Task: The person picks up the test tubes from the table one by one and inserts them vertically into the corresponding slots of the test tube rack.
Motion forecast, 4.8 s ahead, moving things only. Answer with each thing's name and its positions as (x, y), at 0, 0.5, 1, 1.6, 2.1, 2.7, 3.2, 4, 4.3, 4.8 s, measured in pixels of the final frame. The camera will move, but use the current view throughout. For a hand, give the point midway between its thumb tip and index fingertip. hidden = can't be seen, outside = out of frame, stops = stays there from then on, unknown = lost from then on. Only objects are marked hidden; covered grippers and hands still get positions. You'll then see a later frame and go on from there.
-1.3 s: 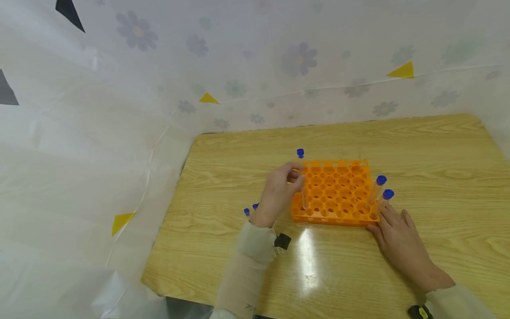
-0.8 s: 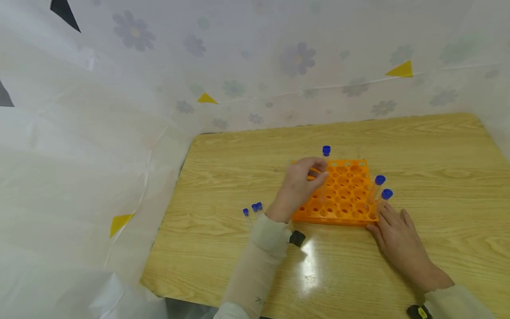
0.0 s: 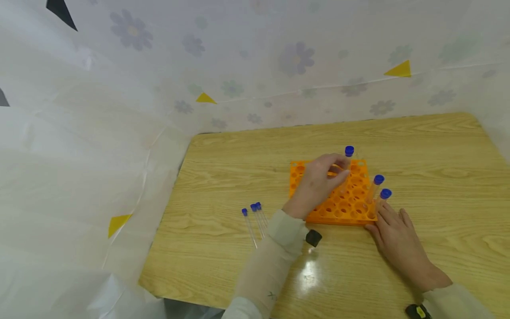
clear test tube with blue cap: (344, 176) (355, 175) (363, 174) (368, 177) stops
left hand: (354, 167) (366, 166) (375, 165) (379, 169) (377, 174) (376, 175) (377, 174) (362, 169) (350, 162) (320, 160)

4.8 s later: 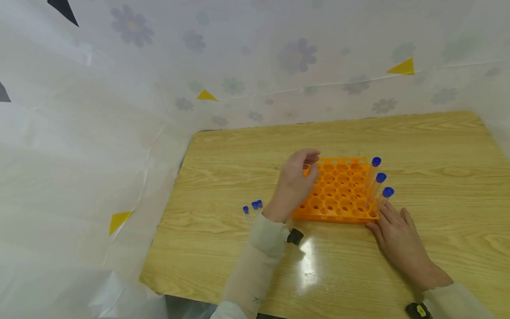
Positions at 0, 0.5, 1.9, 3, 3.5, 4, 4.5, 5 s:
clear test tube with blue cap: (262, 208) hidden (273, 235) (275, 228) (275, 224) (279, 220) (279, 210) (283, 200)
left hand: (321, 159) (290, 166) (271, 207) (271, 209) (272, 210) (277, 207) (280, 198) (285, 187)

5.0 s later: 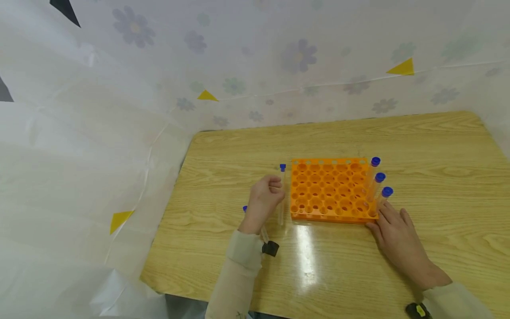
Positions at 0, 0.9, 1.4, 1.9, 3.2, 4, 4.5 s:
clear test tube with blue cap: (282, 198) (294, 181) (308, 172) (331, 166) (361, 160) (365, 163) (366, 167)
left hand: (284, 187) (298, 171) (315, 162) (337, 158) (370, 151) (374, 154) (374, 159)

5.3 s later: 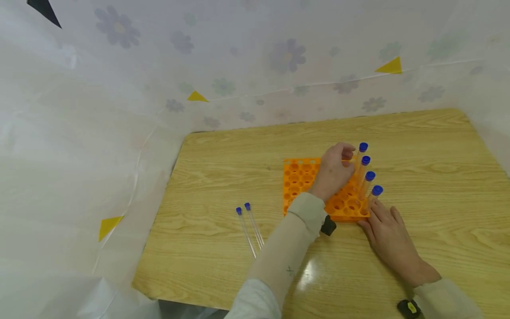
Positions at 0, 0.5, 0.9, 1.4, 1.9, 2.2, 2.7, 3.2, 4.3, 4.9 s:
left hand: (357, 157) (341, 152) (320, 157) (290, 168) (267, 177) (254, 183) (244, 196) (241, 213) (243, 223) (239, 209)

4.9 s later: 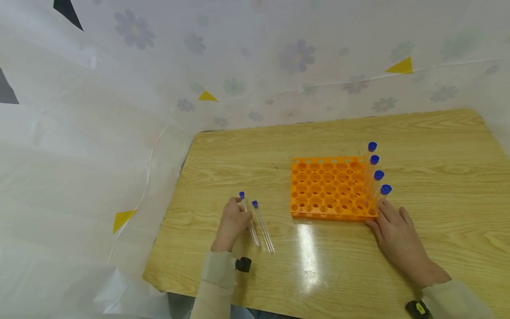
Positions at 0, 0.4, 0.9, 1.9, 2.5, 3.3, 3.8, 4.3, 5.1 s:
clear test tube with blue cap: (250, 220) (257, 213) (265, 203) (285, 184) (303, 173) (327, 160) (343, 148) (355, 143) (362, 146)
left hand: (247, 206) (255, 198) (263, 187) (288, 171) (307, 164) (335, 151) (353, 140) (365, 133) (371, 137)

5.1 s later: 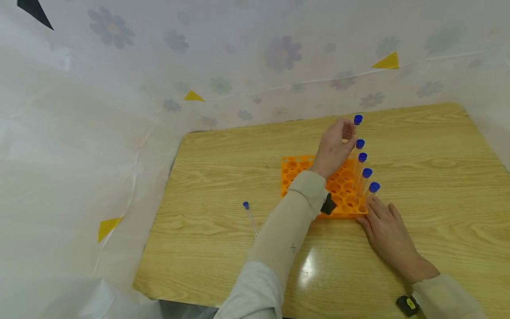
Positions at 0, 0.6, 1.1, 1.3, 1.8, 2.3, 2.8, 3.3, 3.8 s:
left hand: (359, 134) (360, 140) (359, 142) (359, 142) (359, 143) (360, 143) (356, 142) (336, 141) (316, 145)

